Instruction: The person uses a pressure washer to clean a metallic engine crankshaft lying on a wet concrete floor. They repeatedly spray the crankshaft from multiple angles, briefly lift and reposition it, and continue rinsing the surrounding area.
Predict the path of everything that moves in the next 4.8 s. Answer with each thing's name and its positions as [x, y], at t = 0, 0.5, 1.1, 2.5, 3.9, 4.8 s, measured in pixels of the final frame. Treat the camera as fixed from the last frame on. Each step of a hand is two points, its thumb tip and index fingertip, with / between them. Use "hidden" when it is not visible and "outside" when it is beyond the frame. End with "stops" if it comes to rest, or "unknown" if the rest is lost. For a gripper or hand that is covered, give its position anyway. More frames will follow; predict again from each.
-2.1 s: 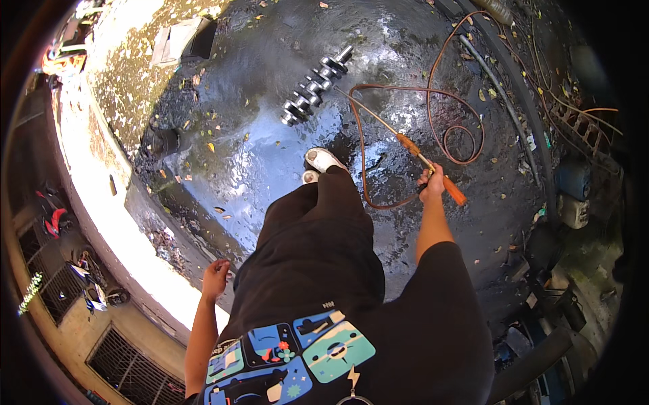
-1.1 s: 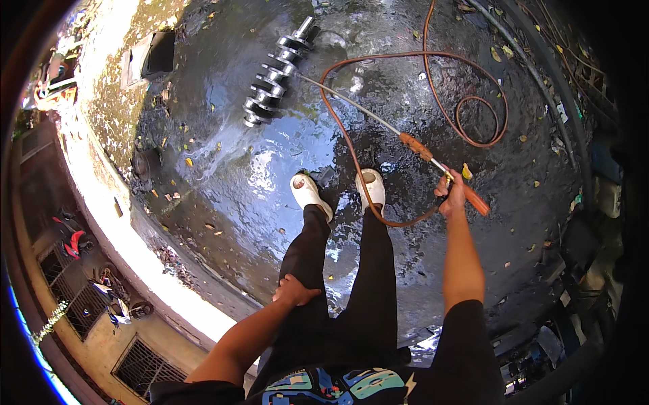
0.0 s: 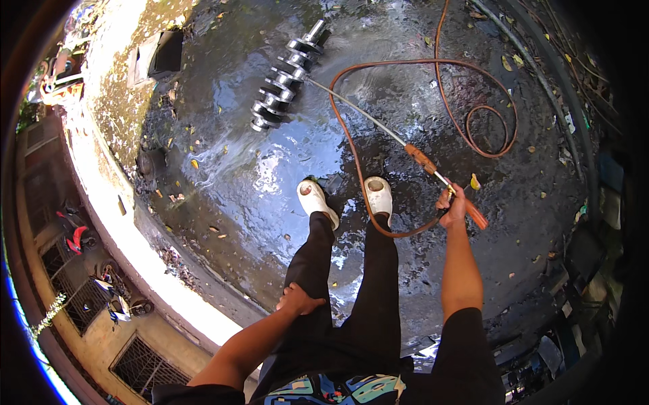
orange-handled pressure washer wand: [420, 158] [419, 159] [420, 159] [307, 25] [223, 7] [212, 17]
reddish-brown pressure hose: [436, 64] [436, 64] [436, 63] [347, 115] [359, 44] [376, 46]
right hand: [455, 184]/[445, 179] [454, 185]/[444, 179] [454, 184]/[445, 180] [321, 2]/[326, 12] [210, 8]/outside [200, 17]/[218, 6]

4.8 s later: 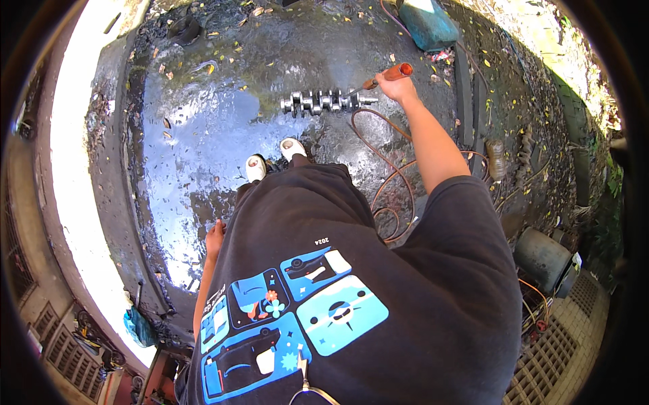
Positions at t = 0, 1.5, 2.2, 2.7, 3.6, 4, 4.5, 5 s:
orange-handled pressure washer wand: [377, 80] [388, 74] [388, 73] [389, 71] [389, 72] [390, 73] [412, 124] [399, 194]
reddish-brown pressure hose: [396, 170] [398, 168] [397, 168] [397, 167] [397, 167] [398, 166] [398, 167] [381, 201]
left hand: [218, 220]/[224, 227] [219, 218]/[225, 225] [222, 216]/[229, 224] [223, 217]/[231, 225] [220, 215]/[226, 223] [220, 215]/[225, 222] [226, 213]/[230, 221] [201, 183]/[204, 187]
right hand: [377, 76]/[384, 78] [390, 68]/[400, 70] unknown

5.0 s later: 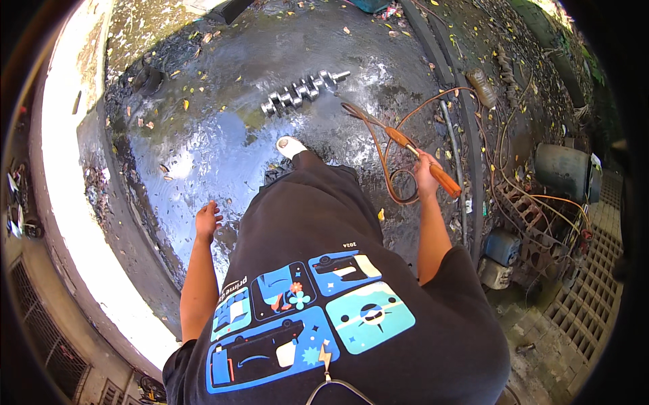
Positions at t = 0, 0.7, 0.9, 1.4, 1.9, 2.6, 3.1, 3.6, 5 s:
orange-handled pressure washer wand: [402, 141] [400, 176] [401, 178] [398, 175] [397, 175] [400, 175] [403, 168] [408, 101] [364, 49]
reddish-brown pressure hose: [387, 154] [393, 157] [395, 157] [398, 152] [400, 152] [399, 151] [396, 151] [387, 135] [385, 112]
left hand: [212, 201]/[216, 205] [220, 228]/[224, 233] [219, 224]/[225, 229] [223, 225]/[227, 229] [221, 221]/[226, 226] [221, 222]/[226, 226] [223, 223]/[227, 229] [216, 211]/[222, 217] [209, 220]/[217, 226]
right hand: [422, 154]/[416, 150] [416, 195]/[413, 189] [417, 196]/[413, 190] [415, 192]/[411, 185] [414, 193]/[409, 187] [415, 194]/[411, 189] [421, 185]/[416, 179] [423, 104]/[419, 105] [365, 44]/[374, 46]

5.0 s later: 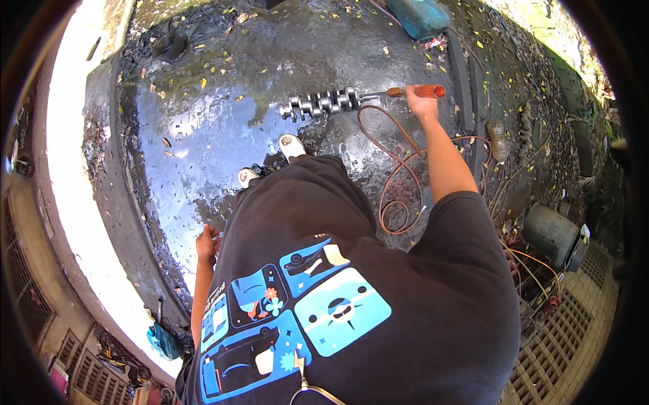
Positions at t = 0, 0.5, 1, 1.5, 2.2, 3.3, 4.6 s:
orange-handled pressure washer wand: [403, 92] [405, 89] [412, 87] [416, 79] [415, 76] [418, 80] [331, 7]
reddish-brown pressure hose: [403, 162] [403, 162] [405, 160] [405, 160] [406, 160] [405, 159] [311, 61]
left hand: [207, 223]/[213, 227] [206, 221]/[213, 226] [212, 218]/[219, 223] [212, 228]/[217, 232] [212, 223]/[216, 229] [213, 223]/[219, 229] [168, 107]/[174, 118]
right hand: [407, 89]/[414, 91] [410, 83]/[419, 87] [420, 80]/[427, 85] [425, 71]/[428, 79] [423, 67]/[428, 73] [429, 72]/[438, 77] [328, 0]/[339, 6]

